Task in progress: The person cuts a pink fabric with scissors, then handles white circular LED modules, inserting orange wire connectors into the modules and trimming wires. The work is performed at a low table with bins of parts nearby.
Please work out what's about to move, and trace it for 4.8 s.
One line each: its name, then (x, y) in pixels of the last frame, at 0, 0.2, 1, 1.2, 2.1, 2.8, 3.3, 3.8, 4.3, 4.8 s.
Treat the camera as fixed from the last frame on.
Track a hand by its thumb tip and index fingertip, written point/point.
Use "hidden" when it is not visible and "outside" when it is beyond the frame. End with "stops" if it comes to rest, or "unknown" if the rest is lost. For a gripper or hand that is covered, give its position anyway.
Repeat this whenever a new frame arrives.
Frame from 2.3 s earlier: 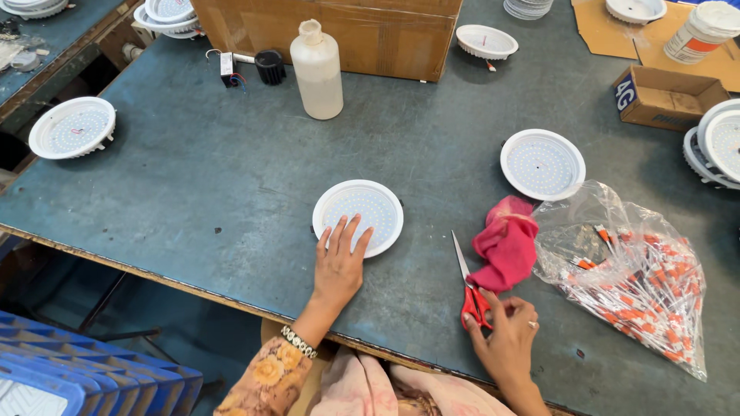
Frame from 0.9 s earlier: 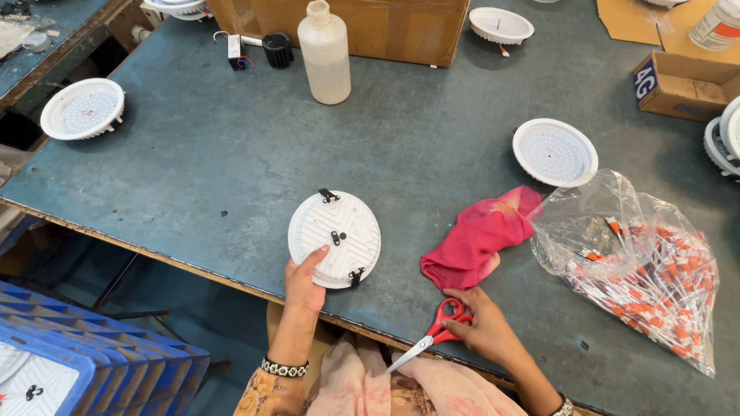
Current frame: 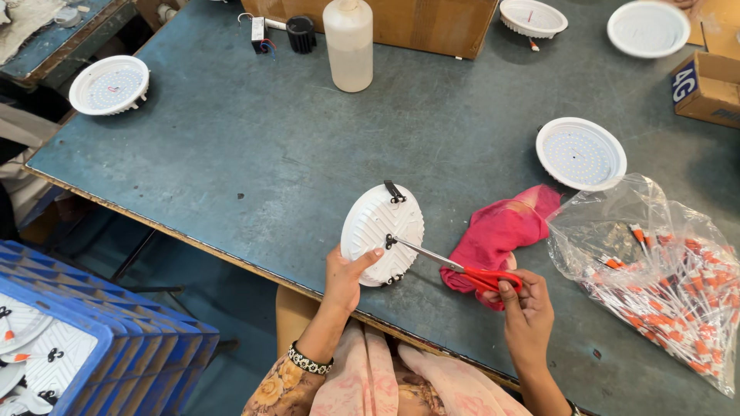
white round LED module: (383, 235) (382, 235) (382, 234) (383, 233) (393, 235) (410, 240) (405, 238) (398, 235) (395, 232) (377, 224)
red-handled scissors: (465, 270) (464, 274) (465, 272) (463, 275) (469, 288) (481, 304) (477, 290) (467, 289) (458, 292) (477, 331)
left hand: (378, 252)/(375, 233) (378, 251)/(375, 234) (379, 252)/(375, 233) (380, 253)/(378, 234) (391, 256)/(388, 237) (407, 273)/(406, 252) (401, 268)/(399, 250) (394, 264)/(391, 247) (388, 260)/(387, 243) (374, 252)/(370, 235)
right hand: (504, 284)/(509, 274) (504, 288)/(509, 278) (503, 292)/(508, 279) (485, 300)/(493, 283) (475, 298)/(495, 300) (481, 312)/(497, 318) (476, 303)/(488, 310) (474, 298)/(484, 292) (455, 325)/(458, 281) (467, 327)/(451, 301)

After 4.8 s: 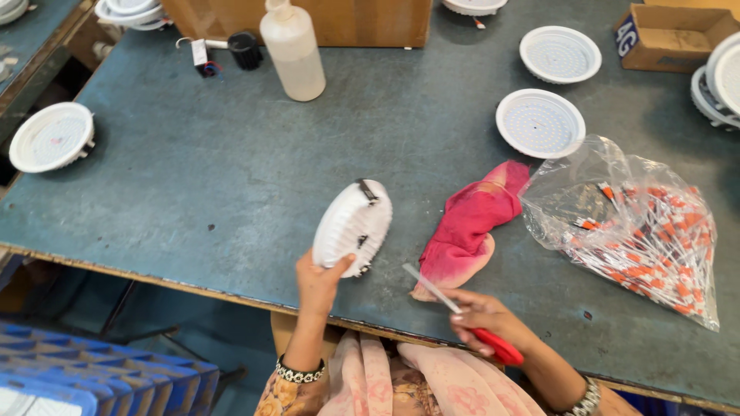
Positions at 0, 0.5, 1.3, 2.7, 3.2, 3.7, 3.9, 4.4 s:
white round LED module: (353, 228) (343, 230) (348, 228) (384, 259) (386, 258) (385, 252) stops
red-handled scissors: (465, 319) (483, 258) stops
white wire with orange connector: hidden hidden hidden (448, 263) (447, 267) (448, 274) (447, 267) (442, 280)
left hand: (353, 256)/(348, 240) (340, 260)/(332, 239) (348, 257)/(342, 238) (379, 274)/(375, 255) (382, 274)/(378, 255) (384, 274)/(378, 252) (386, 274)/(380, 253) (385, 275)/(382, 258)
right hand: (456, 316)/(437, 292) (518, 256)/(514, 238) (573, 213)/(577, 205) (483, 263)/(480, 270) (480, 267)/(479, 269) (477, 280)/(483, 283) (480, 278)/(486, 282) (472, 287)/(470, 276)

